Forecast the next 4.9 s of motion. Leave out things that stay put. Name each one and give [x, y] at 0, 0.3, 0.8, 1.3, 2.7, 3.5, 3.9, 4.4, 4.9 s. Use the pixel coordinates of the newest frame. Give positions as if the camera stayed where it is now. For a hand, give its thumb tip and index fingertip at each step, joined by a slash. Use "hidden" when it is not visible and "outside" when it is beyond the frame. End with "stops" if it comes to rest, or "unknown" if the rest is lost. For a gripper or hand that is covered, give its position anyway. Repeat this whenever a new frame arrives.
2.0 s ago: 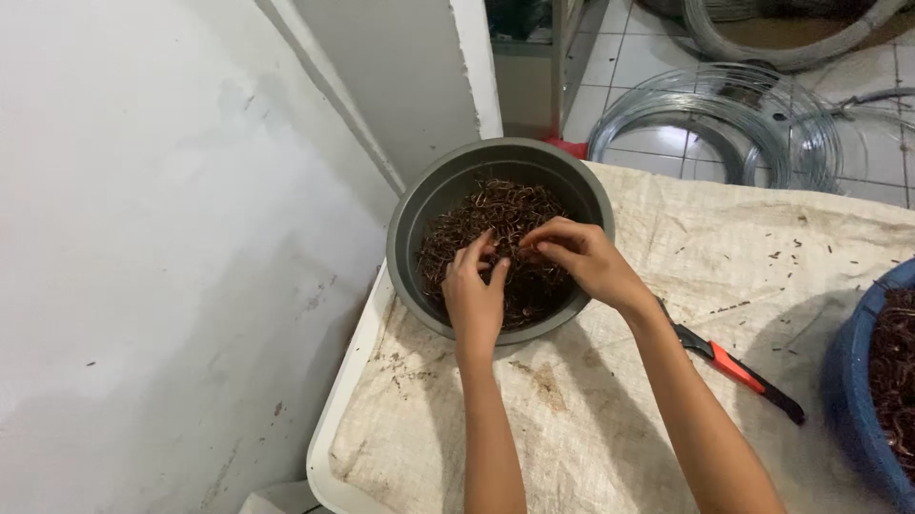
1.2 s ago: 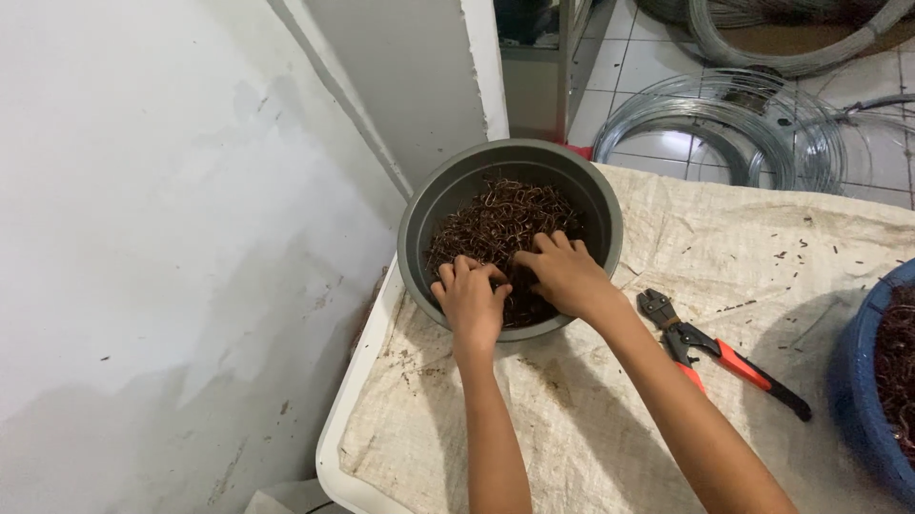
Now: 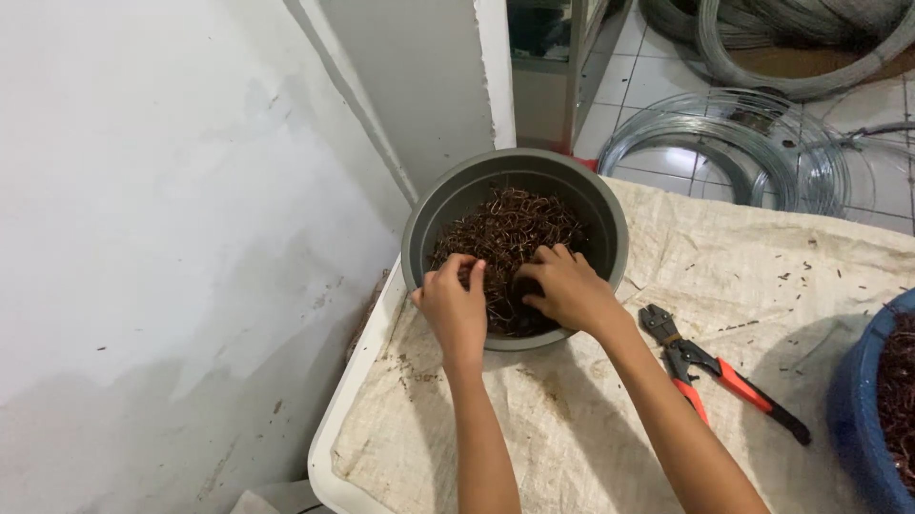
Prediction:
left hand: [482, 263]/[478, 265] [467, 262]/[464, 266] [483, 266]/[479, 269] [476, 268]/[472, 268] [494, 261]/[491, 253] [491, 287]/[485, 280] [497, 295]/[488, 300] [496, 281]/[497, 280] [516, 278]/[507, 260]
right hand: [525, 300]/[521, 278] [535, 302]/[507, 287] [521, 297]/[520, 282] [514, 289]/[510, 252] [515, 262]/[511, 248] [524, 289]/[517, 282] [512, 306]/[509, 295] [513, 283]/[517, 284] [534, 251]/[534, 253]

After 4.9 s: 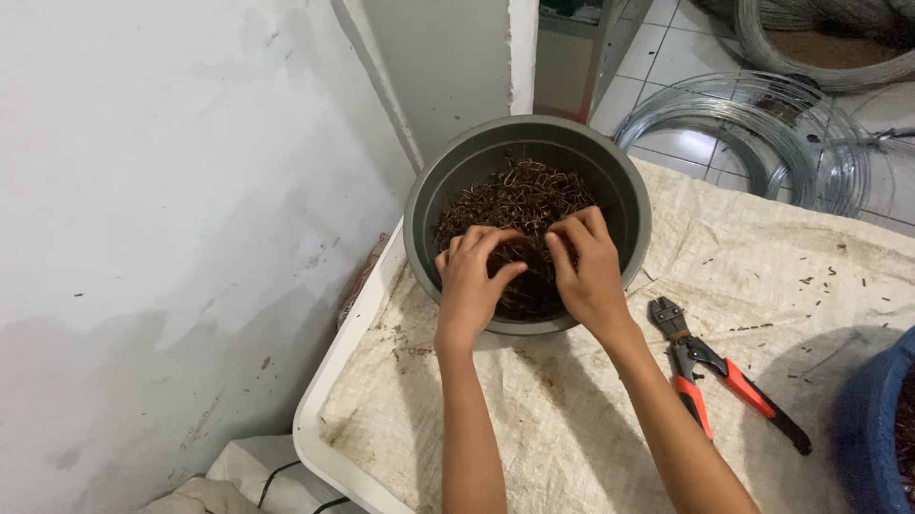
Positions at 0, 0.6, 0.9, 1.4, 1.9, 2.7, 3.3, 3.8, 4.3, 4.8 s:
left hand: [528, 260]/[520, 240] [527, 253]/[514, 233] [519, 271]/[516, 245] [508, 274]/[519, 249] [511, 268]/[531, 248] [516, 245]/[513, 249] [526, 238]/[522, 230] [526, 245]/[520, 232] [521, 246]/[507, 249] [516, 227]/[509, 225]
right hand: [550, 232]/[550, 234] [562, 223]/[558, 225] [570, 218]/[564, 224] [554, 232]/[552, 237] [552, 230]/[542, 238] [550, 221]/[542, 222] [551, 232]/[553, 228] [552, 243]/[557, 244] [564, 234]/[568, 234] [563, 234]/[563, 236]

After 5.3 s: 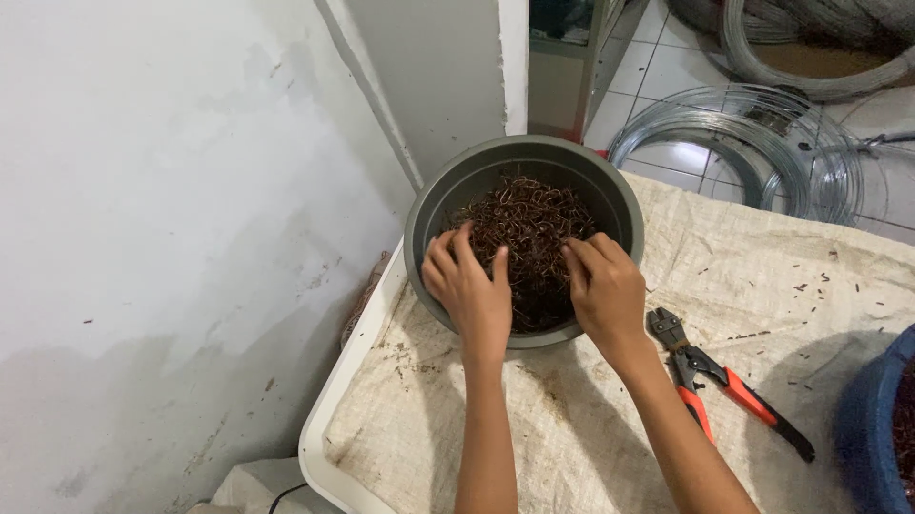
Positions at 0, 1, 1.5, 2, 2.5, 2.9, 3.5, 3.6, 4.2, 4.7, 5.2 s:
small bent piece of copper wire: hidden hidden hidden hidden hidden hidden hidden hidden [656, 287] [705, 332] [713, 328]
left hand: [502, 247]/[475, 231] [525, 256]/[522, 255] [517, 251]/[521, 260] [521, 267]/[521, 270] [512, 262]/[512, 273] [522, 258]/[512, 238] [510, 253]/[505, 266] [517, 253]/[504, 262] [640, 288]/[623, 286] [707, 345]/[717, 311] [713, 319]/[702, 315]
right hand: [564, 247]/[568, 249] [561, 254]/[569, 257] [562, 257]/[564, 260] [551, 268]/[562, 283] [572, 256]/[567, 274] [575, 242]/[564, 253] [579, 249]/[563, 267] [586, 248]/[574, 265] [672, 303]/[665, 300] [710, 350]/[712, 342] [673, 417]/[749, 379]

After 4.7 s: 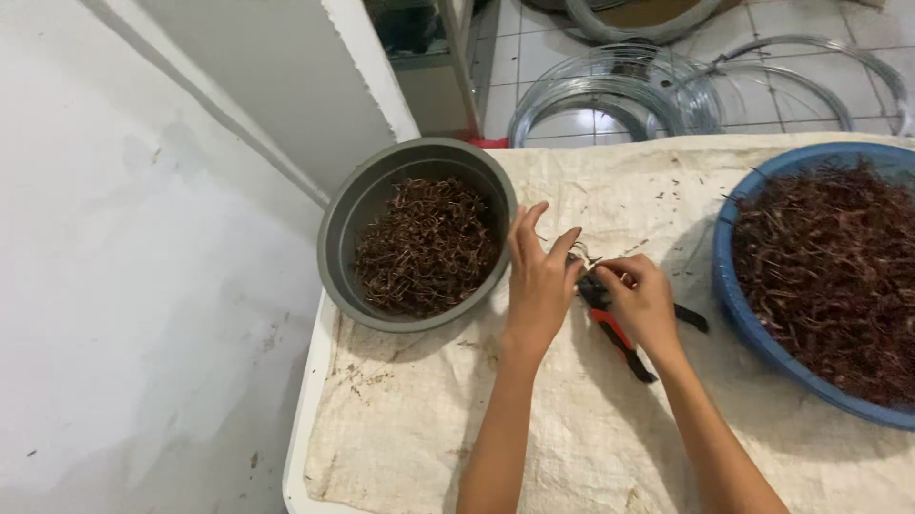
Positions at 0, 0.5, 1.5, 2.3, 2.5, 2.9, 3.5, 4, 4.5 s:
orange and black wire cutters: [620, 311] [614, 303] [608, 273] [603, 289] [607, 286] [605, 285] [603, 284] [609, 290] [623, 282]
small bent piece of copper wire: [583, 256] [584, 249] [553, 219] [562, 210] [564, 212] [566, 221] [566, 224] [587, 216] [565, 207]
left hand: [583, 264]/[576, 234] [582, 242]/[572, 241] [542, 211]/[532, 217] [553, 209]/[543, 212] [555, 210]/[546, 218] [558, 225]/[546, 235] [564, 227]/[562, 208] [579, 220]/[574, 220] [571, 212]/[561, 218]
right hand: [598, 270]/[599, 263] [589, 337]/[639, 283] [613, 325]/[608, 296] [604, 338]/[593, 320] [606, 337]/[602, 323] [615, 336]/[599, 325] [606, 331]/[600, 322] [608, 333]/[600, 323] [631, 333]/[628, 306]

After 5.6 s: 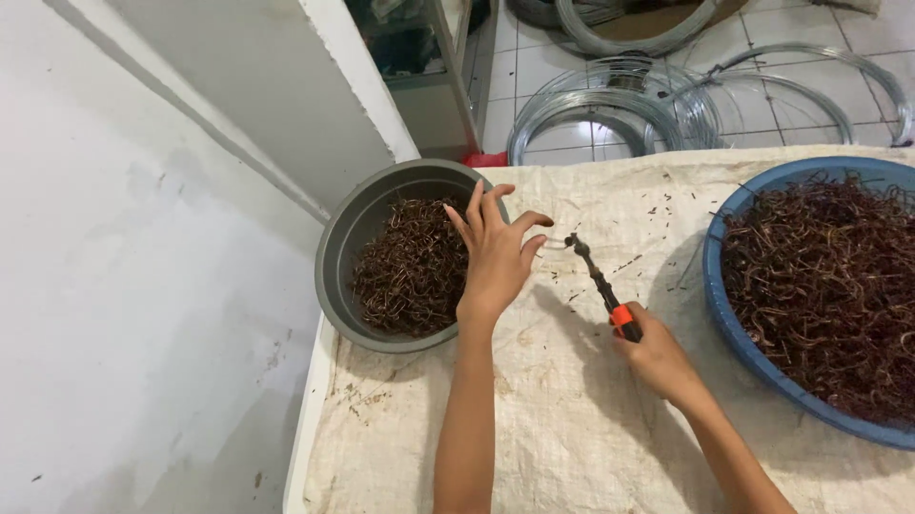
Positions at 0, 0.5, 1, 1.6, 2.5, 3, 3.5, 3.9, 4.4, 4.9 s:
small bent piece of copper wire: [560, 243] [570, 240] [563, 232] [563, 240] [556, 229] [566, 228] [560, 218] [571, 224] [573, 233] [578, 234]
left hand: [545, 238]/[548, 224] [570, 245]/[573, 227] [562, 234]/[553, 229] [562, 240]/[553, 231] [553, 234]/[543, 222] [561, 234]/[553, 223] [556, 222]/[549, 218] [567, 231]/[563, 218] [571, 237]/[567, 226] [575, 237]/[569, 230]
right hand: [616, 346]/[613, 328] [613, 351]/[606, 339] [605, 355]/[613, 351] [599, 343]/[599, 338] [607, 334]/[621, 341] [596, 317]/[607, 329] [604, 330]/[605, 327] [609, 340]/[607, 337] stops

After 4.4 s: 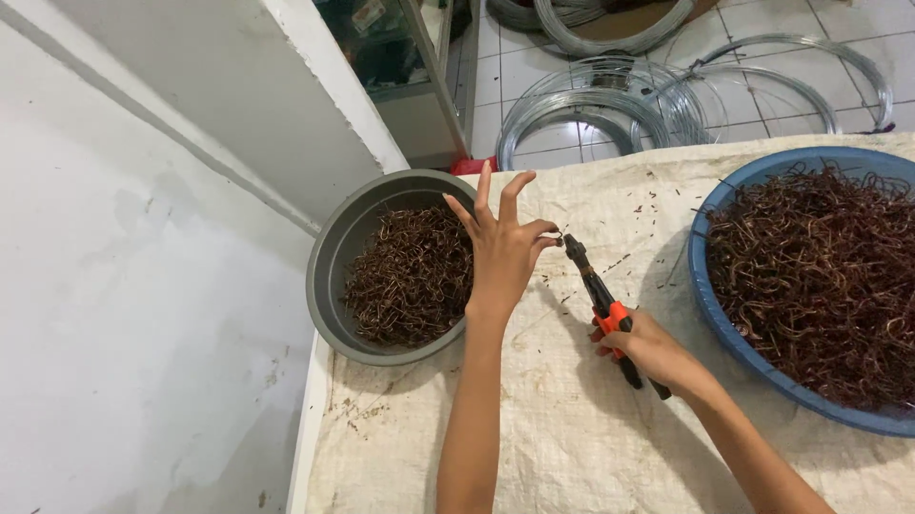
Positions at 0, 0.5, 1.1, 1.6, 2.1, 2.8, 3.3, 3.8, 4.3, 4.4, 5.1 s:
small bent piece of copper wire: [559, 238] [563, 240] [561, 240] [562, 237] [563, 241] [573, 239] [577, 222] [566, 237] stops
left hand: [557, 242]/[552, 232] [561, 243]/[554, 236] [563, 249]/[558, 238] [554, 239]/[544, 232] [562, 243]/[552, 239] [570, 243]/[564, 234] [583, 251]/[565, 231] [640, 295]/[631, 307] [640, 298]/[620, 316] [642, 299]/[621, 314] [650, 305]/[625, 313]
right hand: [597, 338]/[595, 333] [599, 340]/[597, 334] [598, 340]/[600, 340] [591, 336]/[598, 340] [600, 338]/[609, 344] [588, 336]/[590, 341] [599, 325]/[604, 329] [615, 329]/[615, 333] [606, 337]/[601, 334] [604, 341]/[606, 331] [606, 333]/[607, 339]

